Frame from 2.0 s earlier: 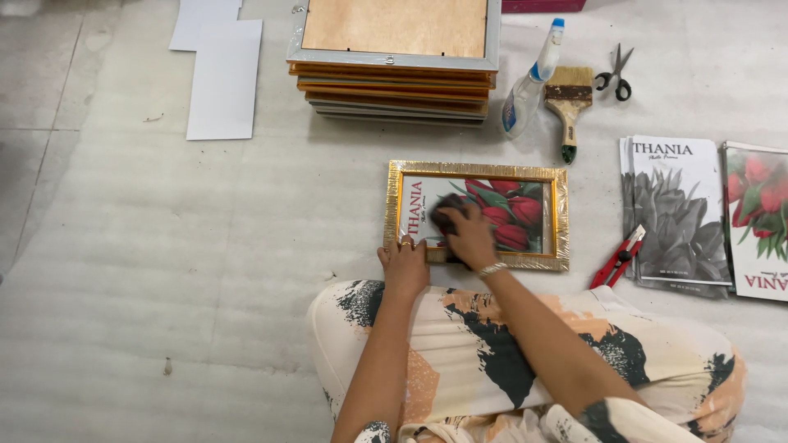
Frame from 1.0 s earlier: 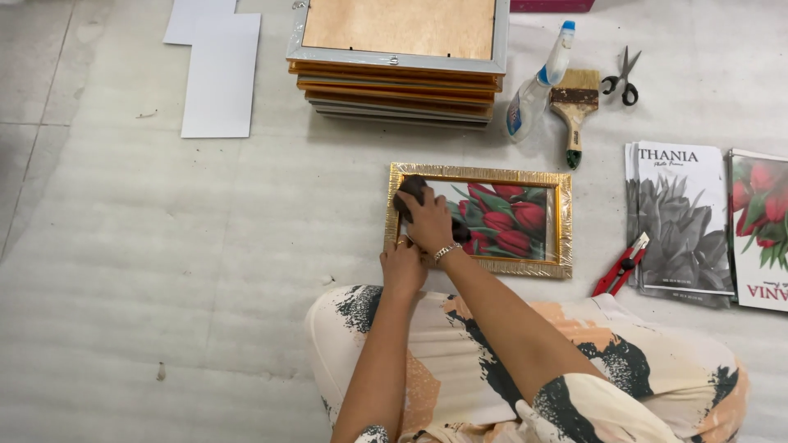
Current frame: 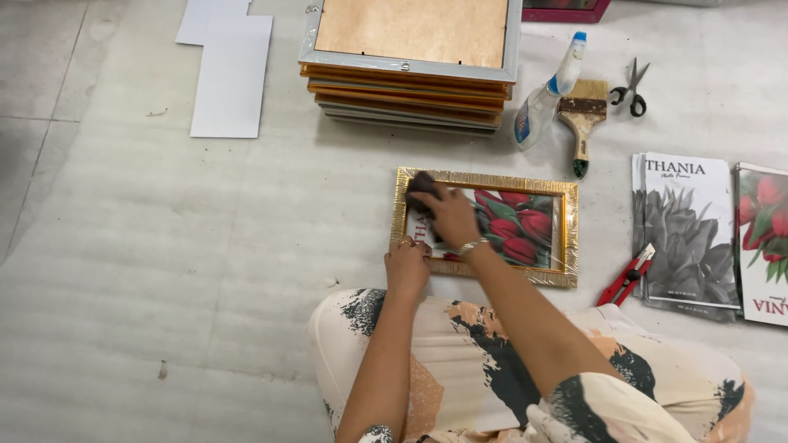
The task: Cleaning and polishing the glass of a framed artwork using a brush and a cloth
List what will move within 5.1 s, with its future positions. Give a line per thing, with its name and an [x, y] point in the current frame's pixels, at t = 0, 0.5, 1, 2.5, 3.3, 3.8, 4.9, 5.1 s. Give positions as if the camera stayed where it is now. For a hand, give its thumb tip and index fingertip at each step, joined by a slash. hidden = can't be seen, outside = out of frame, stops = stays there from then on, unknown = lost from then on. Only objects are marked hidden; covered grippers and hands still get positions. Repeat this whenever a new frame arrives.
dark cleaning cloth: [424, 193] [533, 206] [485, 217] [421, 228] [424, 214] [549, 210] [492, 193] [428, 192]
left hand: [424, 259]/[428, 253] [423, 258]/[428, 254] [423, 258]/[429, 254] [426, 282]/[425, 259] [424, 268]/[429, 256] stops
right hand: [435, 215]/[417, 194] [517, 231]/[522, 199] [495, 244]/[475, 217] [439, 249]/[415, 236] [434, 240]/[420, 217] [541, 231]/[544, 202] [475, 214]/[489, 183] [419, 221]/[416, 188]

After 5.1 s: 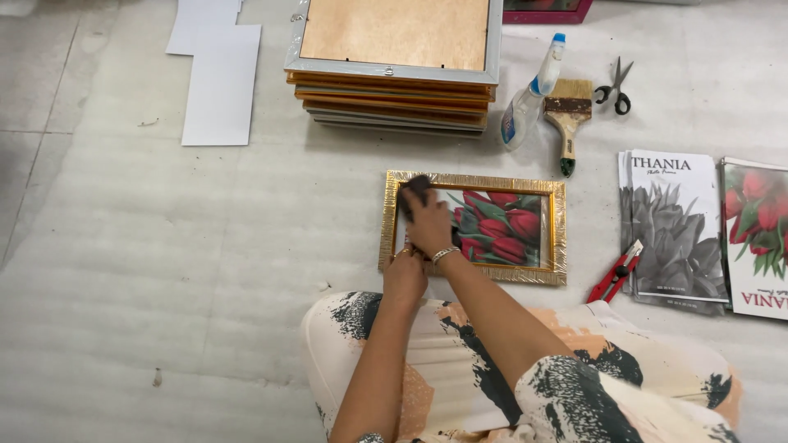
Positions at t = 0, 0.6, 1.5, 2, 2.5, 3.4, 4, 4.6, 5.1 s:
dark cleaning cloth: [417, 196] [485, 214] [460, 225] [493, 247] [429, 237] [453, 226] [545, 217] [426, 208] [530, 205]
left hand: [419, 267]/[421, 258] [422, 269]/[423, 257] [422, 272]/[423, 260] [421, 275]/[423, 260] [425, 285]/[426, 269] [424, 280]/[424, 264] stops
right hand: [409, 224]/[405, 191] [489, 239]/[479, 210] [471, 247]/[454, 222] [517, 262]/[490, 250] [449, 252]/[422, 240] [461, 243]/[446, 224] [543, 240]/[537, 213] [440, 229]/[421, 207] [510, 222]/[521, 195]

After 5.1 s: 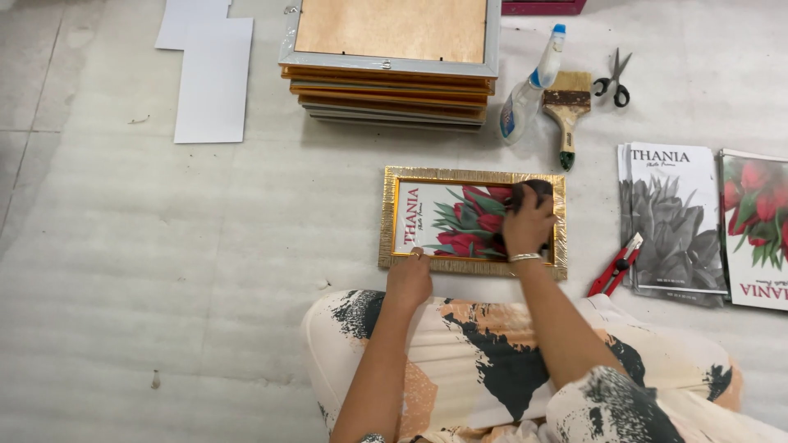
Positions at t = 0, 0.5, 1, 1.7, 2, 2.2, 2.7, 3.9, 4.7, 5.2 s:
dark cleaning cloth: [529, 199] [414, 206] [420, 193] [438, 202] [457, 211] [466, 250] [476, 201] [528, 236] [536, 217] [515, 257]
left hand: [422, 273]/[424, 260] [426, 255]/[423, 253] [445, 209]/[427, 182] [446, 221]/[447, 193] [458, 231]/[464, 205] [466, 267]/[484, 249] [480, 214]/[492, 197] [523, 241]/[541, 237] [532, 224]/[553, 214] [508, 274]/[531, 255]
right hand: [509, 216]/[520, 189] [415, 201]/[424, 173] [560, 254]/[575, 235] [559, 249]/[576, 232] [561, 249]/[577, 233] [562, 249]/[579, 233] [562, 248]/[578, 232] [566, 237]/[570, 224] stops

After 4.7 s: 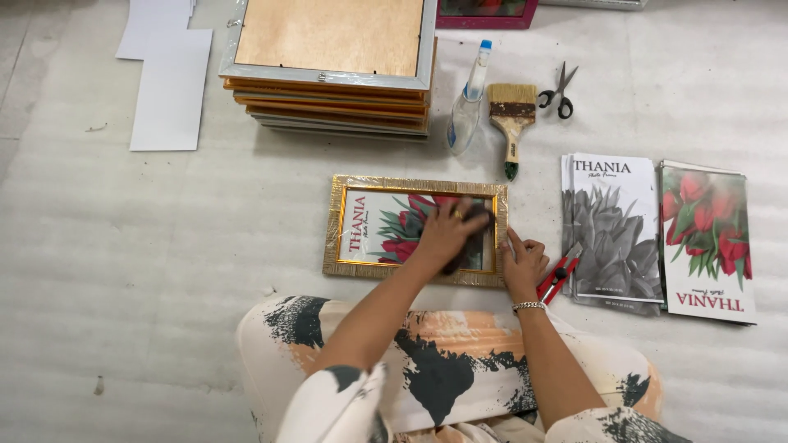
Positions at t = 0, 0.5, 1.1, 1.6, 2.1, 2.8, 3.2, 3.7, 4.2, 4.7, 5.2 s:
dark cleaning cloth: [469, 224] [450, 262] [439, 229] [408, 200] [389, 237] [381, 257] [362, 210] [370, 213] [393, 256] [415, 216] [439, 199]
left hand: [465, 231]/[484, 221] [443, 279]/[464, 261] [440, 249]/[447, 229] [401, 216]/[416, 193] [385, 249]/[395, 229] [382, 263]/[387, 248] [377, 228]/[369, 204] [372, 230]/[375, 207] [394, 272]/[406, 254] [418, 231]/[427, 214] [437, 210]/[451, 201]

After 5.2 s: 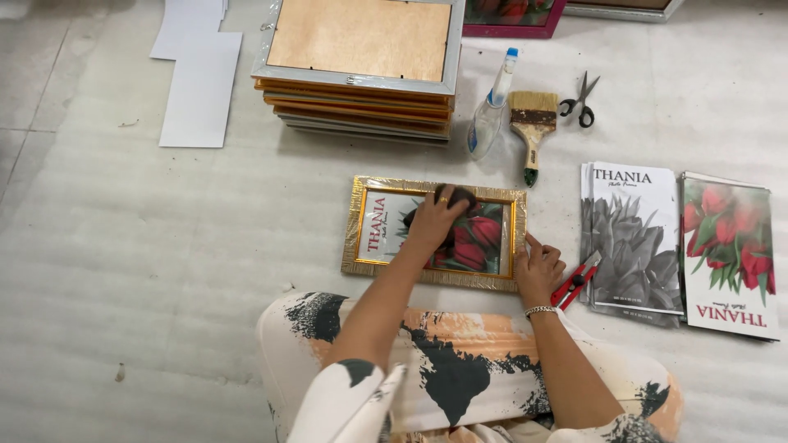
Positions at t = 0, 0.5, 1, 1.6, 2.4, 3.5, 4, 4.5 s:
dark cleaning cloth: [453, 202] [471, 262] [489, 236] [491, 196] [405, 253] [458, 275] [486, 223] [463, 225]
left hand: [451, 212]/[465, 204] [467, 269]/[482, 261] [487, 251]/[500, 239] [490, 211]/[505, 194] [408, 263]/[406, 240] [455, 284]/[469, 265] [482, 242]/[497, 224] [459, 233]/[477, 225]
right hand: [521, 247]/[526, 237] [519, 247]/[524, 237] [519, 247]/[524, 238] [520, 248]/[523, 238] [521, 269]/[519, 246] [515, 277]/[524, 258] [517, 262]/[524, 246] [520, 262]/[527, 245]

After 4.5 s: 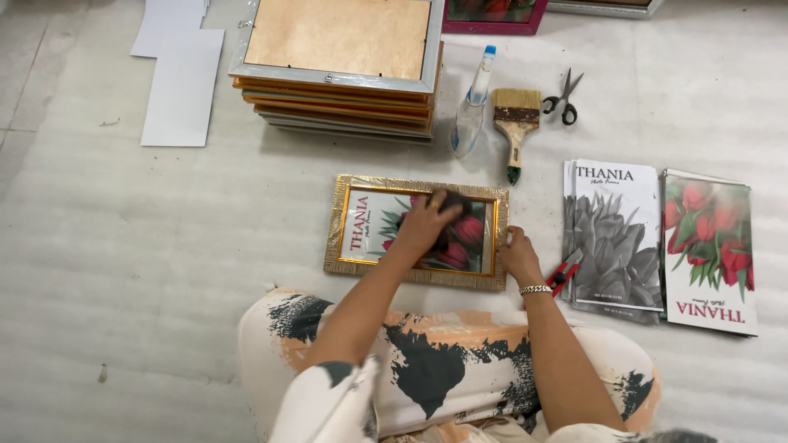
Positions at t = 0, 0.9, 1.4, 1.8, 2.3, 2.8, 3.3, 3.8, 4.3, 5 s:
dark cleaning cloth: [446, 210] [418, 197] [405, 202] [399, 254] [371, 198] [357, 190] [389, 229] [419, 260] [432, 188] [470, 194]
left hand: [441, 219]/[459, 209] [421, 211]/[427, 192] [402, 214]/[411, 195] [399, 262]/[410, 245] [371, 212]/[374, 192] [359, 195]/[358, 177] [389, 237]/[401, 224] [428, 262]/[437, 247] [436, 201]/[446, 184] [471, 210]/[483, 191]

